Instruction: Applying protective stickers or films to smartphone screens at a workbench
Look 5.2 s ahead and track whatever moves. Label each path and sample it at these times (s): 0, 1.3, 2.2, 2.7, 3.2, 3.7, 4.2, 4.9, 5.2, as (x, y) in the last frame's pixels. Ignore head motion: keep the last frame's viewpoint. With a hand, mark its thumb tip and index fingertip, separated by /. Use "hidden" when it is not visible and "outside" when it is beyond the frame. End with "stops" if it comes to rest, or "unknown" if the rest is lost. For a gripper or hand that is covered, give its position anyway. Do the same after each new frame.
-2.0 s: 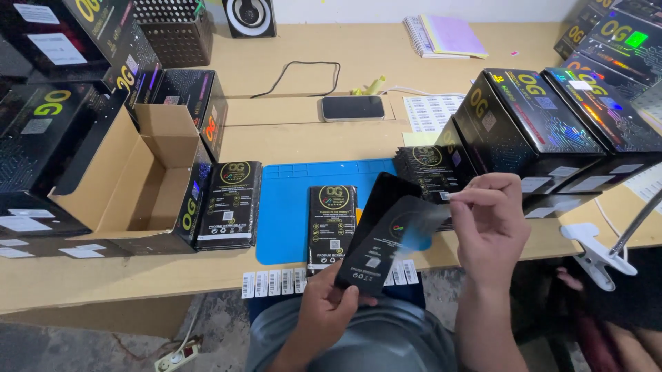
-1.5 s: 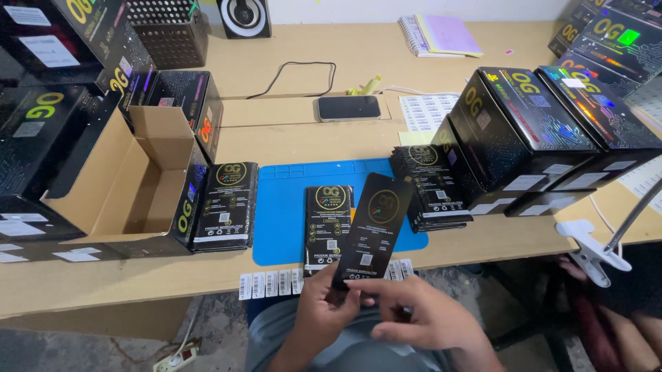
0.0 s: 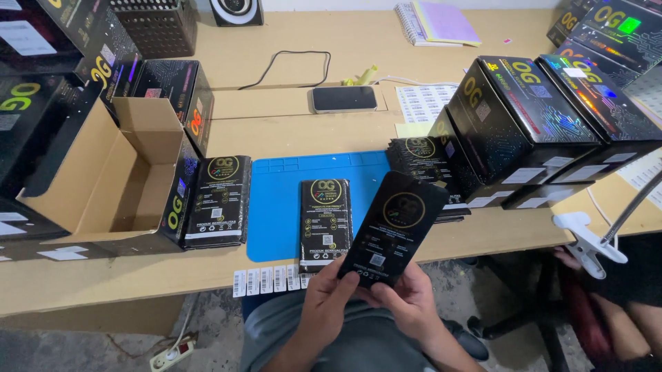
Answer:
phone screen with printed film and orange flex cable: (393, 234) (391, 235) (395, 235) (404, 237) (404, 233) (380, 241) (314, 241) (289, 238) (323, 243)
white barcode sticker: (403, 264) (403, 264) (403, 264) (403, 264) (403, 264) (403, 264) (403, 264) (403, 264) (427, 270)
left hand: (356, 275)/(367, 256) (370, 286)/(377, 256) (367, 281)/(375, 252) (359, 272)/(369, 256) (350, 272)/(370, 257) (374, 297)/(362, 246) (321, 281)/(318, 250) (310, 301)/(304, 242) (326, 307)/(334, 253)
right hand: (377, 285)/(376, 262) (403, 245)/(392, 232) (389, 267)/(379, 268) (392, 269)/(386, 276) (395, 267)/(387, 270) (378, 280)/(371, 261) (394, 314)/(377, 274) (430, 293)/(407, 272) (460, 285)/(432, 275)

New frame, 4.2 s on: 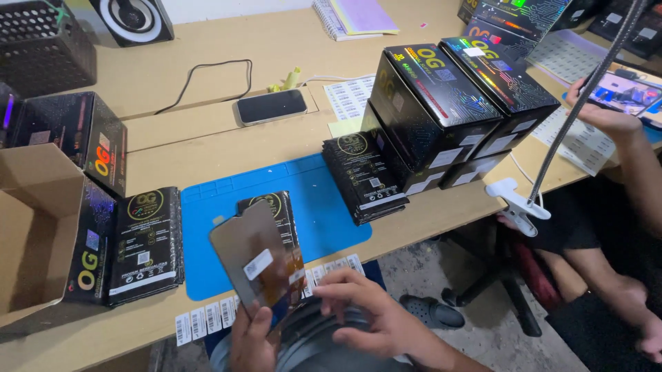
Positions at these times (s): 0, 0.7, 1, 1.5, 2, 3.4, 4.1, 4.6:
phone screen with printed film and orange flex cable: (255, 263) (219, 270) (258, 267) (306, 276) (256, 279) (220, 287) (230, 279) (207, 284)
white barcode sticker: (355, 265) (355, 265) (372, 268) (305, 260) (258, 258) (223, 268) (229, 258) (202, 257)
left hand: (268, 305)/(263, 271) (253, 332)/(237, 271) (272, 334)/(272, 274) (301, 332)/(310, 275) (271, 335)/(267, 283) (244, 350)/(234, 287) (250, 344)/(242, 280) (237, 347)/(224, 285)
right hand: (334, 329)/(313, 290) (381, 289)/(357, 272) (401, 279)/(374, 274) (292, 268)/(320, 274) (312, 215)/(337, 214) (291, 116)/(285, 113) (328, 181)/(324, 170) (360, 306)/(340, 281)

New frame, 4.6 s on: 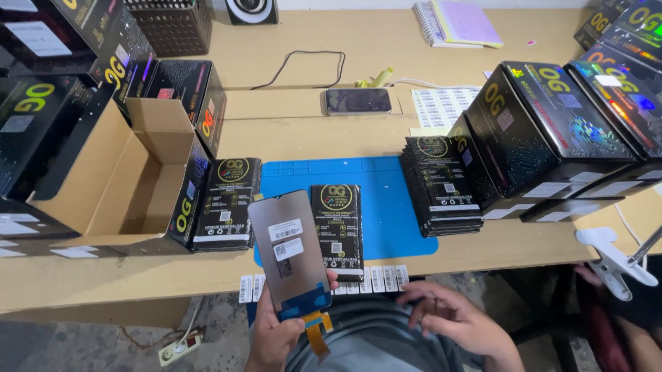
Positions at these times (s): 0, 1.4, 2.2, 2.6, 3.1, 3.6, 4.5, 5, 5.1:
phone screen with printed film and orange flex cable: (290, 255) (347, 272) (316, 258) (316, 260) (318, 262) (331, 245) (452, 275) (487, 267) (484, 267)
black OG screen pouch: (337, 231) (337, 231) (337, 231) (337, 231) (337, 231) (337, 231) (337, 231) (315, 238) (311, 239)
white barcode sticker: (286, 229) (351, 250) (316, 234) (317, 236) (319, 238) (329, 221) hidden hidden hidden
left hand: (305, 322)/(303, 261) (341, 329)/(353, 278) (320, 327)/(325, 263) (322, 326)/(326, 264) (320, 329)/(328, 264) (338, 298)/(334, 249) (388, 278)/(381, 228) (345, 272)/(325, 259) (345, 269)/(328, 233)
right hand: (423, 318)/(405, 288) (409, 287)/(438, 295) (418, 299)/(403, 272) (417, 300)/(401, 272) (411, 306)/(398, 265) (407, 360)/(387, 337) (444, 294)/(442, 279) (477, 286)/(479, 262) (474, 286)/(476, 261)

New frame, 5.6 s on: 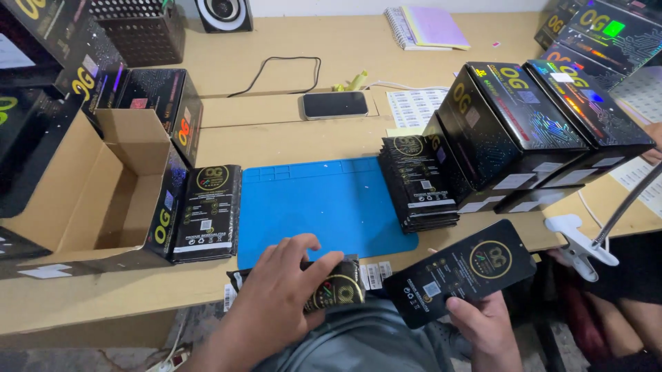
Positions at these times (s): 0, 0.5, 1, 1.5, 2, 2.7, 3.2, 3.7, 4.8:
phone screen with printed film and orange flex cable: (459, 274) (426, 292) hidden hidden hidden hidden hidden hidden hidden
black OG screen pouch: (300, 286) (366, 310) (381, 271) (418, 181) (413, 178) stops
black OG screen pouch: (208, 210) (208, 210) (208, 210) (208, 210) (207, 215) (316, 301) (339, 300) (333, 302) (288, 222)
phone screen with printed film and orange flex cable: hidden hidden hidden hidden hidden hidden hidden (422, 285) (380, 274)
left hand: (329, 310)/(338, 253) (390, 339)/(381, 265) (409, 318)/(349, 220) (227, 290)/(219, 254) (212, 269)/(216, 241) (263, 371)/(274, 351) (324, 342)/(319, 307) (319, 337)/(316, 312) (353, 319)/(368, 270)
right hand: (450, 297)/(452, 261) (417, 310)/(403, 263) (373, 321)/(375, 271) (438, 223)/(440, 187) (438, 226)/(441, 194) (422, 293)/(406, 272) (408, 291)/(396, 288) (446, 294)/(433, 294) (425, 264)/(414, 274)

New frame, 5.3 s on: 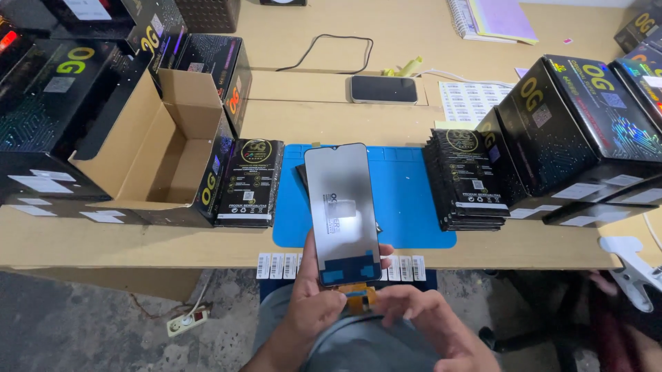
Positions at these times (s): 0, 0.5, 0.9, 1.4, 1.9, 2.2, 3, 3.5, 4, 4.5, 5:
phone screen with printed film and orange flex cable: (342, 215) (357, 225) (340, 214) (370, 229) (372, 235) (373, 235) (371, 232) (388, 241) (422, 245) (436, 252) (429, 249)
left hand: (348, 296)/(340, 222) (357, 305)/(346, 220) (342, 297)/(334, 211) (370, 307)/(362, 231) (372, 288)/(369, 235) (373, 289)/(372, 236) (372, 285)/(350, 236) (385, 290)/(378, 240) (390, 299)/(383, 256) (404, 303)/(411, 293) (404, 303)/(412, 297)
right hand: (433, 355)/(407, 316) (409, 348)/(375, 305) outside/(376, 358) (397, 349)/(396, 317) (421, 342)/(421, 293) (410, 333)/(404, 295) (381, 299)/(402, 246) (406, 304)/(401, 244) (434, 275)/(426, 248) (495, 223)/(493, 215) (447, 231)/(454, 231)

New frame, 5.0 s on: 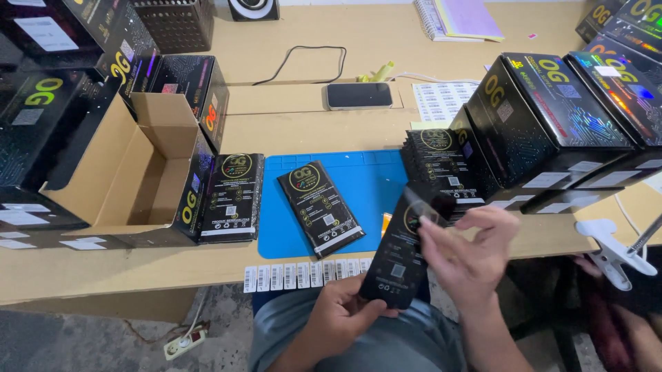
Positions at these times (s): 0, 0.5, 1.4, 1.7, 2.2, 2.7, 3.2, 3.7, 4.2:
phone screen with printed film and orange flex cable: (407, 246) (366, 222) (349, 217) (375, 235) (375, 229) (365, 224) (372, 226) (375, 228) (370, 231)
left hand: (387, 301)/(395, 295) (348, 263)/(354, 323) (349, 273)/(350, 244) (359, 287)/(365, 268) (359, 289)/(362, 267) (356, 283)/(353, 256) (365, 287)/(360, 264) (369, 289)/(362, 261) (357, 282)/(357, 256)
right hand: (422, 227)/(428, 226) outside (482, 327)/(475, 322) (458, 222)/(462, 222) (378, 316)/(356, 278) (422, 245)/(416, 238) (371, 289)/(367, 256) (378, 280)/(370, 257) (378, 277)/(370, 259)

